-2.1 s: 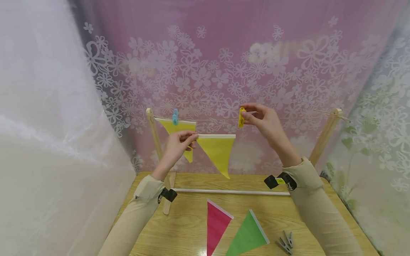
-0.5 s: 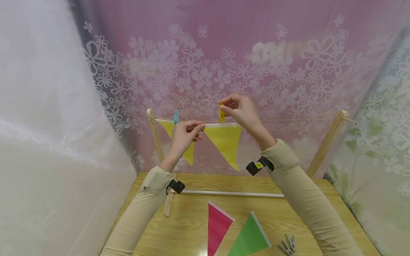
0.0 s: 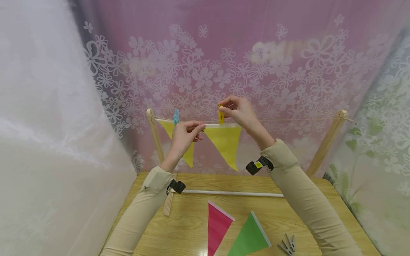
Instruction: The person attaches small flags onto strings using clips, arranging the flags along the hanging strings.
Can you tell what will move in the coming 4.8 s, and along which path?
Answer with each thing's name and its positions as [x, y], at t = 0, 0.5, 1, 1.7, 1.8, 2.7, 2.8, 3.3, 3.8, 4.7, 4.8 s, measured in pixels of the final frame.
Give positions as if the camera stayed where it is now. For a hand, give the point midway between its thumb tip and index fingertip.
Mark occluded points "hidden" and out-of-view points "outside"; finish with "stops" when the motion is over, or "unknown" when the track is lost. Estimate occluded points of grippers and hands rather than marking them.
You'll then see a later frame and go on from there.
left hand: [209, 125] [209, 124] [209, 124] [210, 123] [210, 123] [209, 125] [209, 126] [207, 127] [206, 127] [202, 137] [203, 141]
right hand: [223, 108] [223, 111] [223, 112] [223, 114] [223, 115] [221, 115] [221, 115] [221, 117] [224, 116] [249, 110] [254, 113]

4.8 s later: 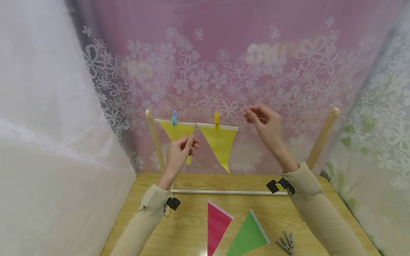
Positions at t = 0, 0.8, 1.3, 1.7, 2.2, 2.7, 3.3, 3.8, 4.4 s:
pink triangular flag: [217, 225] [217, 225] [217, 225] [217, 225] [218, 224] [219, 225] [220, 226] [221, 221] [222, 216]
gray clothespin: [289, 240] [289, 240] [289, 240] [289, 240] [288, 235] [288, 228] [285, 223] [285, 222] [284, 218]
gray clothespin: [284, 246] [284, 246] [284, 246] [284, 246] [282, 238] [283, 230] [281, 225] stops
left hand: [201, 140] [212, 176] [217, 193] [220, 199] [218, 203] [216, 204] [213, 206] [210, 205] [213, 197]
right hand: [250, 112] [266, 161] [277, 194] [284, 221] [284, 240] [284, 231] [282, 224] [282, 222] [283, 219]

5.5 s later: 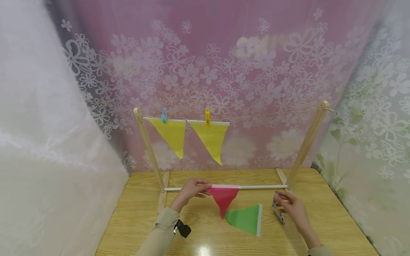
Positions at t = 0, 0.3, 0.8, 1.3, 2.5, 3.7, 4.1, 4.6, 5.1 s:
pink triangular flag: [224, 198] [230, 196] [238, 188] [243, 183] [257, 153] [260, 137] stops
gray clothespin: [275, 203] [274, 196] [275, 187] [276, 176] [285, 135] [264, 106] [258, 108] [258, 114] [257, 116]
left hand: [216, 184] [220, 182] [226, 174] [231, 167] [240, 140] [243, 125] stops
right hand: [279, 193] [281, 186] [282, 177] [283, 168] [292, 130] [268, 98] [262, 101] [261, 107] [260, 109]

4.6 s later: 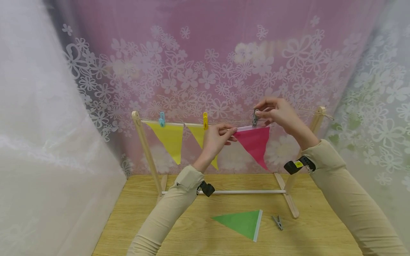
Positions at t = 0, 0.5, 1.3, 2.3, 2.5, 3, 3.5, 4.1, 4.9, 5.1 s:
left hand: [241, 129] [241, 128] [242, 126] [239, 127] [237, 128] [233, 128] [237, 136] [248, 165] [253, 208] [249, 214]
right hand: [259, 111] [258, 113] [258, 115] [258, 113] [262, 112] [272, 112] [278, 123] [289, 157] [280, 202] [280, 205]

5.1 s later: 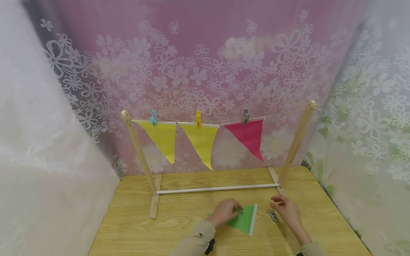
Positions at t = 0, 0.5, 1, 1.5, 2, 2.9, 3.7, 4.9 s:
green triangular flag: [244, 220] [243, 216] [241, 214] [238, 221] [241, 223] [244, 225] [246, 223] [261, 207]
gray clothespin: [272, 215] [271, 211] [272, 212] [272, 211] [272, 212] [273, 212] [274, 209] [282, 188]
left hand: [244, 211] [242, 216] [239, 216] [240, 205] [238, 210] [231, 206] [235, 202] [249, 190]
right hand: [274, 201] [271, 208] [273, 211] [273, 211] [273, 211] [273, 211] [275, 205] [289, 180]

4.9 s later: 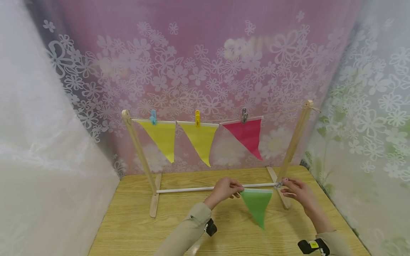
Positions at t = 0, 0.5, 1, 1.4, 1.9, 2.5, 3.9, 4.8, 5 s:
green triangular flag: [258, 203] [265, 196] [271, 187] [276, 174] [283, 158] [287, 138] [290, 129] stops
gray clothespin: [279, 185] [283, 176] [292, 164] [296, 155] [302, 143] [312, 113] [291, 103] [288, 109] [287, 110]
left hand: [248, 189] [253, 182] [258, 173] [263, 162] [268, 148] [271, 131] [276, 117] stops
right hand: [287, 179] [292, 170] [300, 159] [304, 151] [308, 138] [320, 107] [296, 95] [290, 102] [290, 103]

